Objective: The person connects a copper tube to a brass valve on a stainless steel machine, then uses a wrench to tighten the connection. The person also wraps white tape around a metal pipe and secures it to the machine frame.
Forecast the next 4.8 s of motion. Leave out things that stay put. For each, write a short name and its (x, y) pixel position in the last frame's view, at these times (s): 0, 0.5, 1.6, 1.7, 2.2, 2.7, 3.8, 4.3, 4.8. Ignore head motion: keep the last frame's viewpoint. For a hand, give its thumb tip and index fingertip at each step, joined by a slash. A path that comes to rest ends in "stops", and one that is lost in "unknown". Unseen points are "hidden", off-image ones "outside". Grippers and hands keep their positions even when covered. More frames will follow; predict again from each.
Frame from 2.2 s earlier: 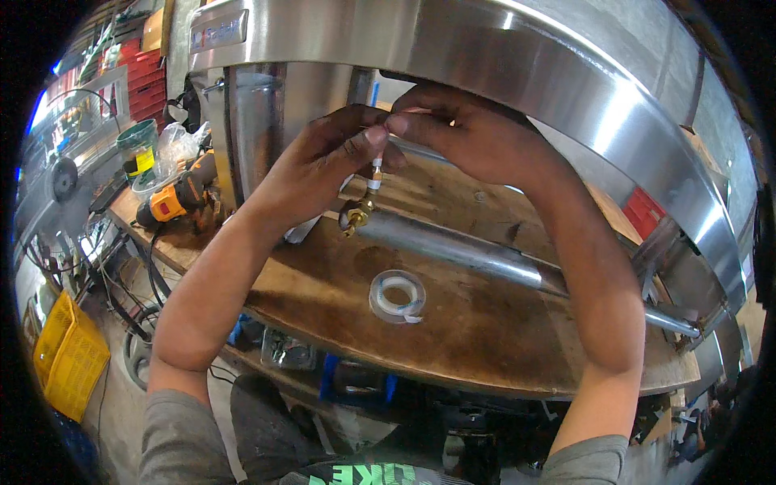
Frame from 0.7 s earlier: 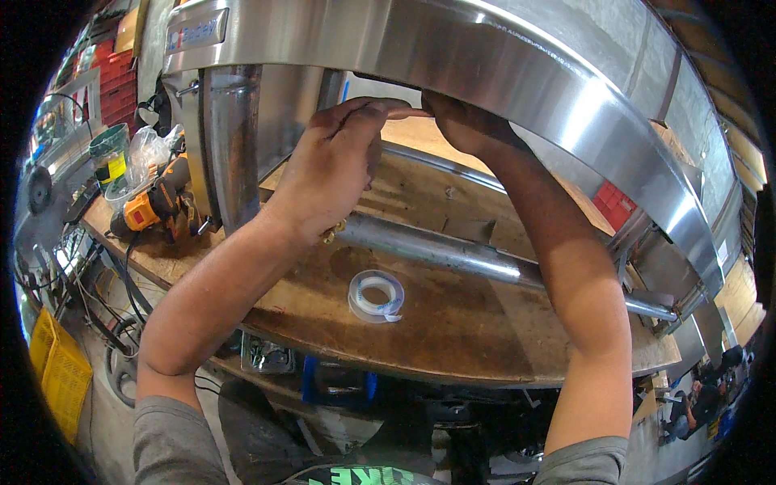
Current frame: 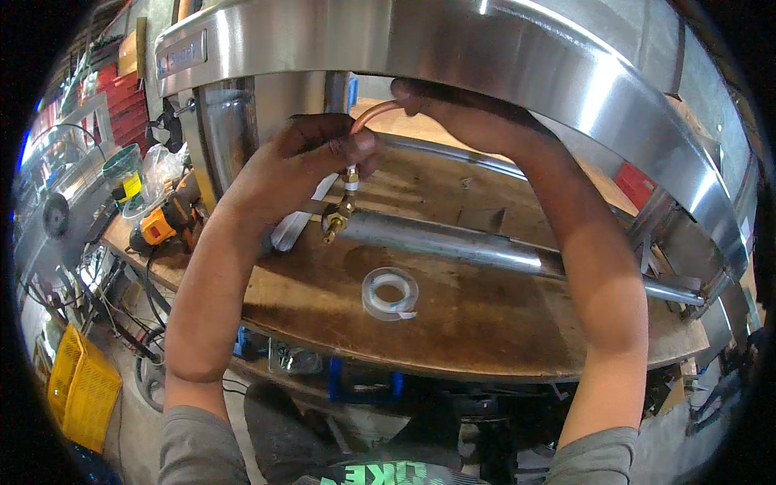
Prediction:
bent copper tube: (377, 109) (360, 116) (354, 121) (354, 119) (356, 122) stops
left hand: (366, 141)/(362, 149) (360, 177)/(343, 171) (356, 169)/(349, 171) (355, 166)/(345, 176) (357, 166)/(355, 183) (349, 164)/(365, 178) (354, 137)/(364, 182) (355, 144)/(366, 171) (362, 166)/(364, 177)
right hand: (390, 89)/(398, 105) (369, 99)/(397, 120) (369, 108)/(365, 109) (371, 113)/(364, 113) (373, 114)/(368, 111) (367, 107)/(379, 108) (363, 107)/(367, 117) (364, 105)/(376, 122) (371, 106)/(387, 132)

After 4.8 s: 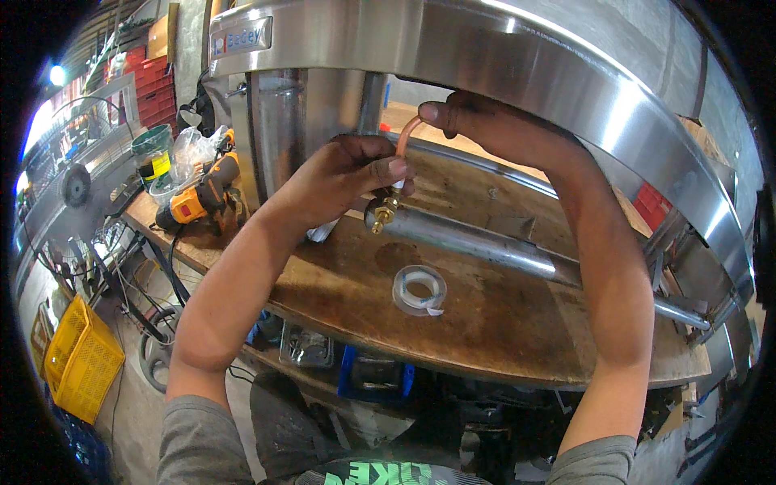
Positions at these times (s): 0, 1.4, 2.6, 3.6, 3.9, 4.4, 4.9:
left hand: (408, 166)/(405, 177) (407, 170)/(415, 178) (413, 183)/(388, 180) (411, 176)/(417, 153) (404, 170)/(412, 128) (408, 177)/(416, 130) (411, 179)/(425, 138)
right hand: (429, 112)/(431, 137) (425, 112)/(442, 128) stops

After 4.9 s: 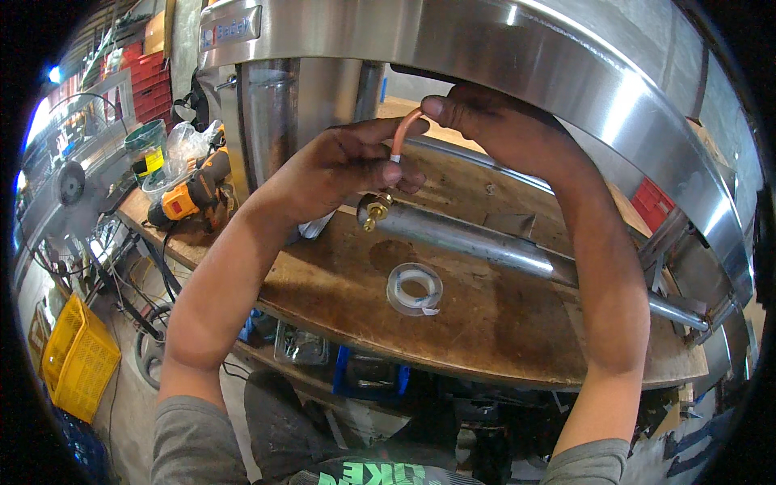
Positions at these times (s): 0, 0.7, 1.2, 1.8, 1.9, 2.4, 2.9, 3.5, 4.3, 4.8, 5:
bent copper tube: (409, 119) (408, 118) (407, 117) (414, 125) (418, 124) (470, 117) (449, 116) (435, 100) (433, 109) stops
orange and black power drill: (182, 201) (182, 201) (182, 201) (182, 201) (182, 201) (182, 201) (182, 201) (182, 201) (184, 200) (160, 128) (159, 117)
left hand: (406, 174)/(421, 131) (404, 171)/(411, 129) (398, 173)/(408, 140) (419, 171)/(426, 151) (422, 167)/(436, 153) (443, 182)/(411, 181) (442, 179)/(425, 172) (392, 157)/(374, 159) (192, 221)/(183, 171) (169, 152)/(166, 122) (170, 143)/(170, 107)
right hand: (422, 105)/(440, 119) (425, 103)/(448, 120) (422, 105)/(444, 120) (439, 108)/(454, 121) (448, 111)/(459, 119) (547, 135)/(558, 127) (600, 235)/(603, 238) (568, 229)/(570, 238) (597, 253)/(598, 251) stops

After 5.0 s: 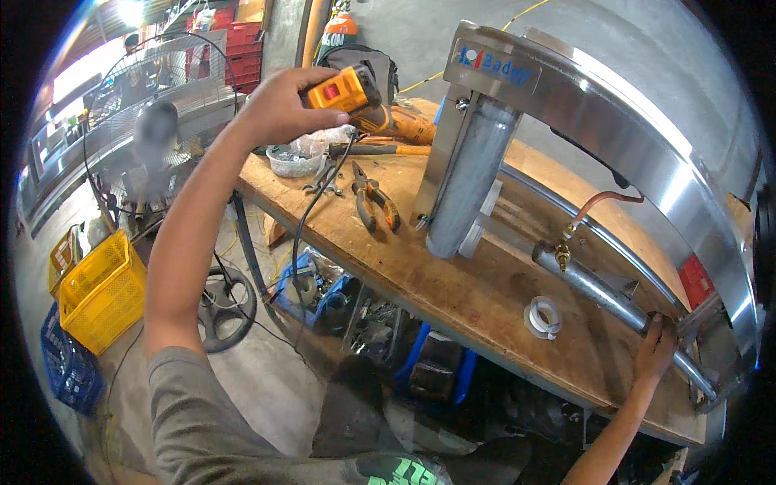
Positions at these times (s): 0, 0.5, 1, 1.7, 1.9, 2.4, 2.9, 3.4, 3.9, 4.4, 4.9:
orange and black power drill: (341, 92) (399, 171) (388, 175) stops
long steel wrench: hidden hidden hidden hidden hidden hidden hidden hidden hidden (314, 154) (297, 152)
left hand: (344, 124)/(340, 85) (389, 183)/(411, 152) (318, 155)/(313, 154) (318, 173)/(340, 148) (310, 168)/(327, 142) (312, 181)/(322, 176) (323, 180)/(317, 172) (318, 176)/(317, 172) (323, 172)/(326, 158) (316, 158)/(302, 155) (269, 119)/(254, 126)
right hand: (656, 317)/(655, 317) (654, 320)/(652, 317) (651, 322)/(650, 317) (651, 326)/(651, 318) (651, 325)/(653, 317) (649, 325)/(652, 315) stops

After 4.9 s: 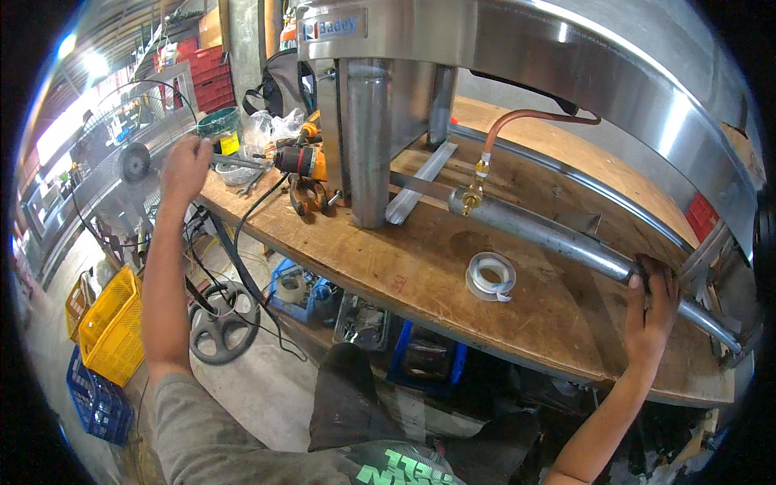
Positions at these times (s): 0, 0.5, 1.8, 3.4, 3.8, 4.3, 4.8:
long steel wrench: (239, 161) (230, 246) (536, 175) hidden (535, 167) (532, 201) (459, 203)
left hand: (207, 140)/(199, 149) (124, 172)/(152, 149) (500, 142)/(497, 149) (499, 171)/(493, 164) (493, 175)/(492, 165) (503, 145)/(504, 165) (484, 161)/(502, 186)
right hand: (636, 279)/(644, 261) (593, 332)/(615, 278) (544, 169)/(558, 182) (500, 140)/(496, 132) (571, 168)/(567, 166) (599, 271)/(584, 243) (375, 237)/(387, 222)

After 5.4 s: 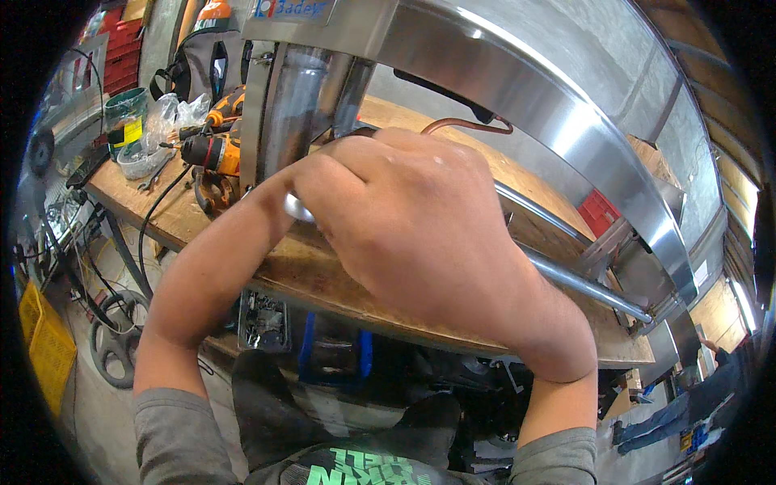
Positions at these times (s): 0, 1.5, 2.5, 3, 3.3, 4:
long steel wrench: (298, 207) (426, 157) (445, 173) (469, 218) (435, 213) (499, 199)
left hand: (416, 156)/(424, 179) (404, 144)/(406, 159) (398, 149)/(407, 153) (408, 144)/(418, 152) (414, 149)/(422, 158) (414, 152)/(424, 156)
right hand: (333, 224)/(339, 206) (444, 142)/(445, 153) (487, 172)/(492, 177) (517, 272)/(508, 239) (473, 294)/(448, 259) (555, 221)/(550, 203)

